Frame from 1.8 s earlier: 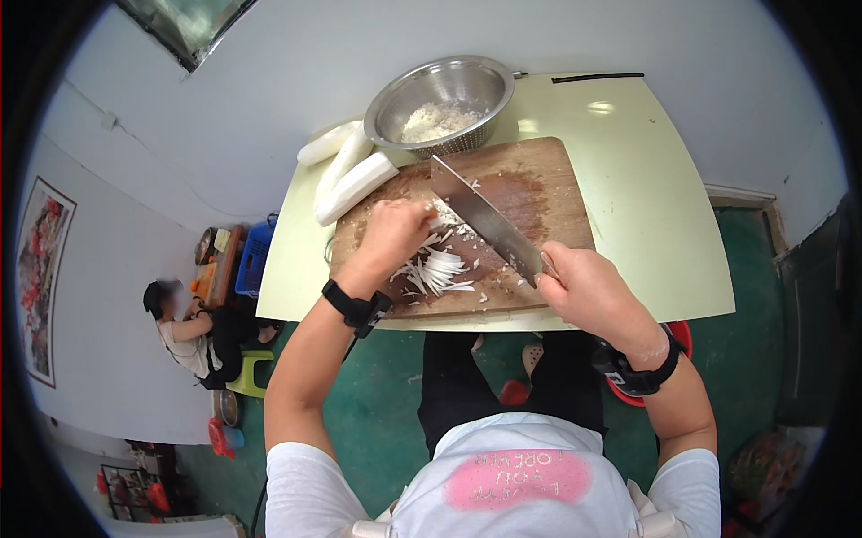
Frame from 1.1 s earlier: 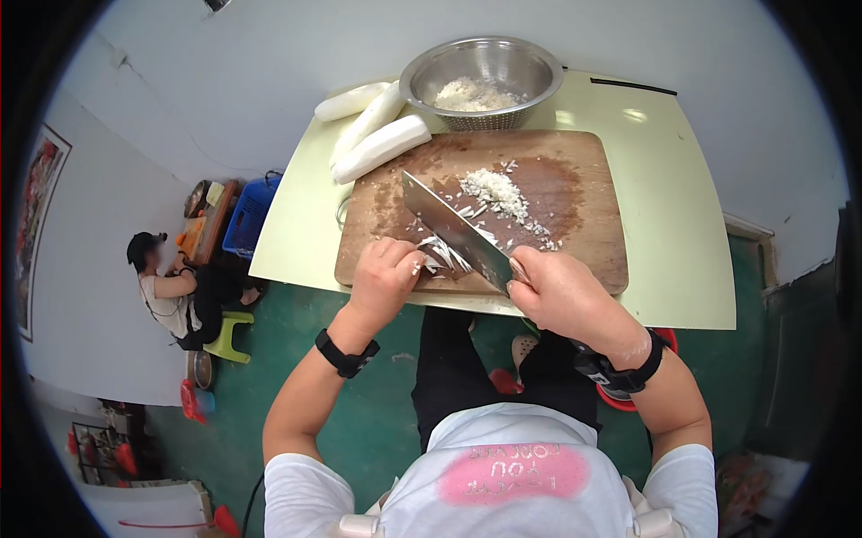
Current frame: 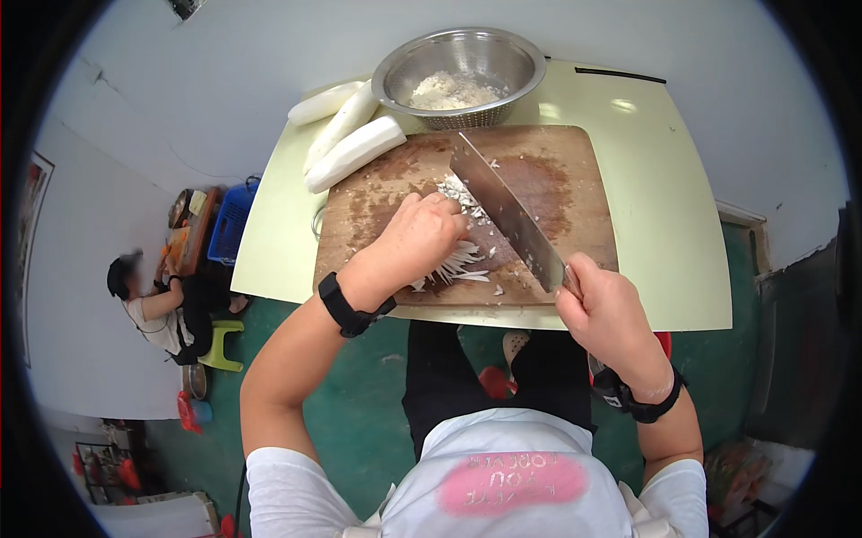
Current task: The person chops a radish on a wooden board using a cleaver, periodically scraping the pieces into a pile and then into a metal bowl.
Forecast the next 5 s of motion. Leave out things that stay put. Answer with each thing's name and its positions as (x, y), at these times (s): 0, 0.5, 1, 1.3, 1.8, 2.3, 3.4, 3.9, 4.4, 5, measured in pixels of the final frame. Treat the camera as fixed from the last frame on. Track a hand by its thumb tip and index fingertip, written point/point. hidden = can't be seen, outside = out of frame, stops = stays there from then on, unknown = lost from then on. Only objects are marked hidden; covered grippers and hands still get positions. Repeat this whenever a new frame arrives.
steel cleaver with black handle: (515, 222) (485, 237) (415, 263) (402, 267) (396, 249) (398, 244) (377, 246) (374, 247) (378, 250) (381, 254)
bunch of white radish strips: (451, 266) (432, 264) (417, 268) (420, 265) (414, 267) (416, 260) stops
left hand: (452, 238)/(452, 235) (395, 260)/(396, 257) (404, 289)/(402, 278) (408, 289)/(404, 279) stops
right hand: (562, 290)/(569, 281) (542, 305)/(546, 297) (475, 309)/(481, 300) (460, 303)/(467, 296) (451, 301)/(458, 292) (457, 285)/(465, 276) (431, 273)/(438, 267) (428, 275)/(438, 269) (434, 281)/(441, 275) (440, 286)/(440, 278)

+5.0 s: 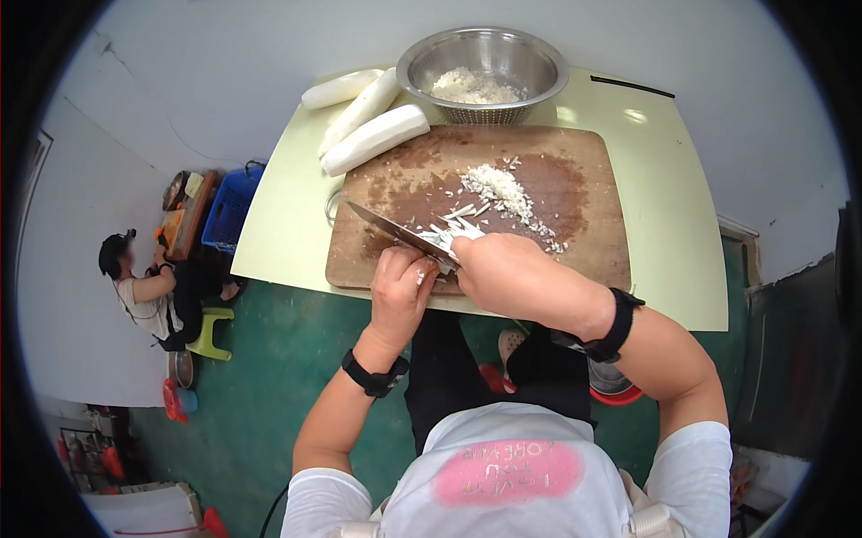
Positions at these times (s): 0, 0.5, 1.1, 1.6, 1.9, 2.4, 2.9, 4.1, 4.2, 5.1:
steel cleaver with black handle: (409, 239) (412, 246) (416, 244) (407, 239) (407, 248) (399, 241) (390, 247) (385, 254) (385, 254) (462, 189)
bunch of white radish strips: (442, 243) (446, 242) (448, 243) (442, 241) (448, 241) (435, 242) (442, 241) (439, 242) (439, 240) (467, 246)
left hand: (433, 271)/(430, 262) (428, 270)/(428, 264) (429, 271)/(427, 264) (424, 270)/(424, 266) (423, 271)/(423, 266) (424, 274)/(420, 267) (424, 274)/(420, 268) (421, 283)/(416, 273) (421, 284)/(417, 273) (441, 237)/(440, 224)
right hand: (470, 274)/(468, 266) (475, 273)/(480, 268) (478, 274)/(484, 268) (465, 271)/(469, 263) (467, 278)/(473, 273) (455, 264)/(460, 261) (453, 278)/(459, 274) (452, 279)/(457, 277) (452, 274)/(457, 272) (529, 241)/(533, 233)

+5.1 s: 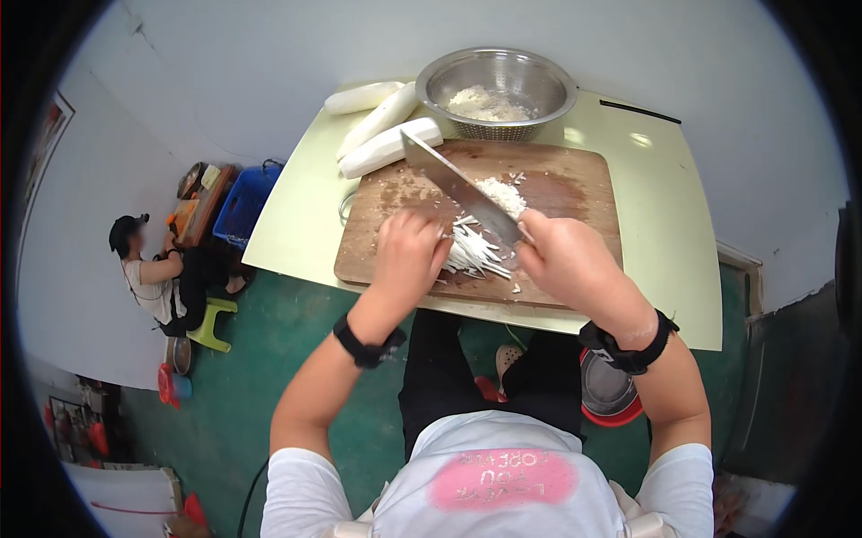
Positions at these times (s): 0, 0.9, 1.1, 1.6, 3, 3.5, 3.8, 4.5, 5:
steel cleaver with black handle: (467, 195) (494, 218) (469, 232) (408, 257) (450, 200) (581, 198) (579, 200) stops
bunch of white radish strips: (469, 250) (465, 251) (449, 255) (451, 248) (454, 250) (481, 253) (472, 255) (482, 253) (477, 232)
left hand: (445, 240)/(445, 227) (435, 233)/(432, 229) (424, 269)/(428, 265) (425, 293)/(424, 279) (450, 291)/(447, 270) (481, 225)/(476, 217) (480, 216)/(476, 211) (477, 264)/(486, 232) (488, 245)/(472, 219)
right hand: (525, 246)/(529, 239) (547, 273)/(551, 267) (521, 282)/(525, 276) (465, 286)/(470, 279) (503, 252)/(508, 247) (587, 250)/(581, 252) (586, 253)/(580, 255) stops

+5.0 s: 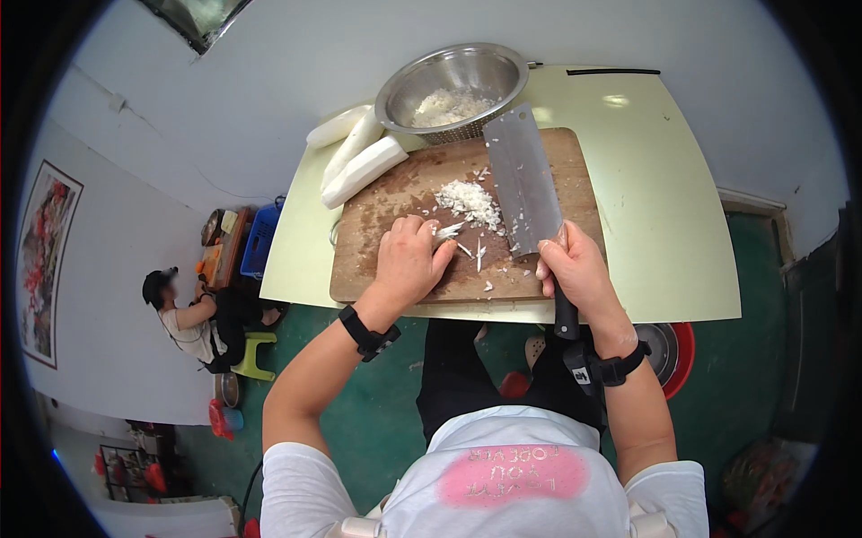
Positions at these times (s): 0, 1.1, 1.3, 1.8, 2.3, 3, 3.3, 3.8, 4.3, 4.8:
steel cleaver with black handle: (525, 188) (503, 205) (471, 221) (450, 215) (432, 205) (423, 202) (421, 206) (417, 207) (419, 205) (410, 202)
left hand: (454, 248)/(435, 225) (449, 244)/(432, 221) (445, 239)/(432, 225) (438, 235)/(427, 224) (440, 236)/(437, 231) (438, 235)/(434, 231) (439, 235)/(435, 232) (438, 234)/(434, 229) (438, 235)/(434, 231) (437, 250)/(428, 237)
right hand: (543, 242)/(540, 245) (530, 256)/(534, 259) (514, 266)/(526, 264) (498, 262)/(509, 256) (477, 237)/(487, 234) (464, 232)/(473, 228) (464, 240)/(473, 236) (458, 239)/(468, 236) (456, 238)/(466, 236) (452, 236)/(461, 231)

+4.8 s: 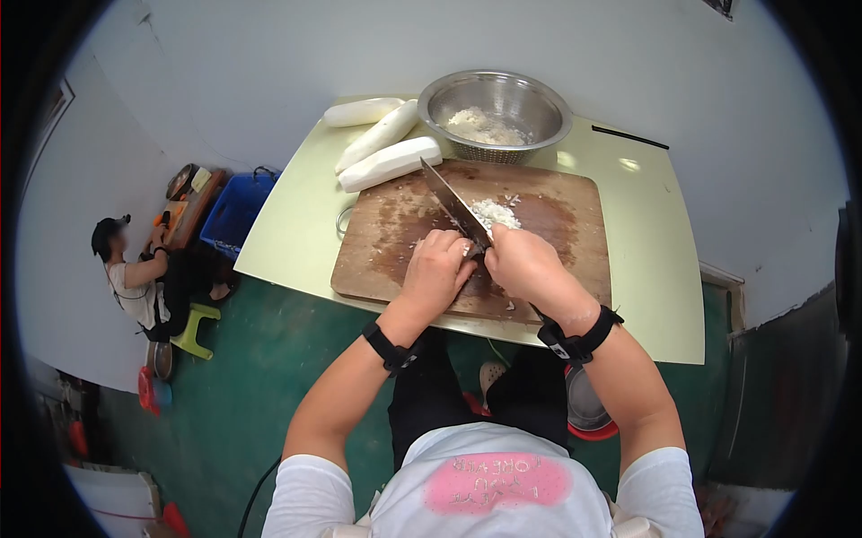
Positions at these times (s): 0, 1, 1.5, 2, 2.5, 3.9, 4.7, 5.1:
steel cleaver with black handle: (458, 210) (460, 221) (464, 221) (457, 209) (447, 207) (437, 214) (443, 222) (428, 221)
bunch of white radish strips: (467, 250) (467, 246) (466, 250) (463, 250) (461, 252) (454, 258) (451, 264) (449, 263)
left hand: (470, 262)/(466, 249) (465, 251)/(463, 247) (464, 249)/(461, 246) (462, 253)/(458, 249) (459, 252)/(457, 248) (453, 259)/(451, 254) (446, 263)/(445, 259) (446, 264)/(444, 256)
right hand: (494, 253)/(500, 250) (496, 261)/(504, 261) (497, 261)/(505, 260) (493, 250)/(499, 249) (483, 248)/(490, 246) (473, 255)/(480, 254) (480, 262)/(488, 263) (471, 262)/(478, 261)

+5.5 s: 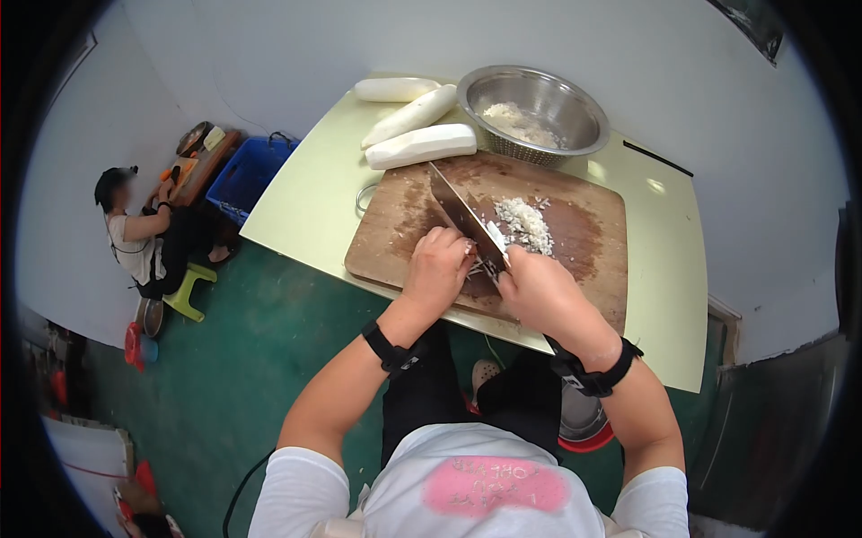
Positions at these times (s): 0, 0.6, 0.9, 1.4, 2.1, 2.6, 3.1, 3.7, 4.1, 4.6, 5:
steel cleaver with black handle: (469, 223) (462, 212) (465, 221) (465, 221) (454, 214) (449, 222) (460, 210) (446, 216) (456, 227) (452, 210) (448, 228)
bunch of white radish strips: (473, 258) (476, 256) (473, 257) (470, 259) (466, 258) (463, 258) (457, 262) (461, 260) (460, 262) stops
left hand: (470, 254)/(468, 248) (471, 266)/(466, 254) (469, 260)/(466, 254) (466, 259)/(463, 252) (462, 268)/(456, 253) (460, 264)/(455, 256) (461, 275)/(454, 254) (458, 262)/(455, 254) (455, 261)/(451, 254) (463, 281)/(453, 252) (453, 269)/(449, 255)
right hand: (507, 273)/(516, 273) (499, 259)/(506, 262) (504, 273)/(512, 270) (503, 276)/(513, 274) (490, 261)/(499, 260) (487, 271)/(495, 268) (492, 260)/(502, 255) (483, 261)/(494, 260) (496, 275)/(506, 270) (487, 261)/(496, 258) (490, 281)/(500, 274)

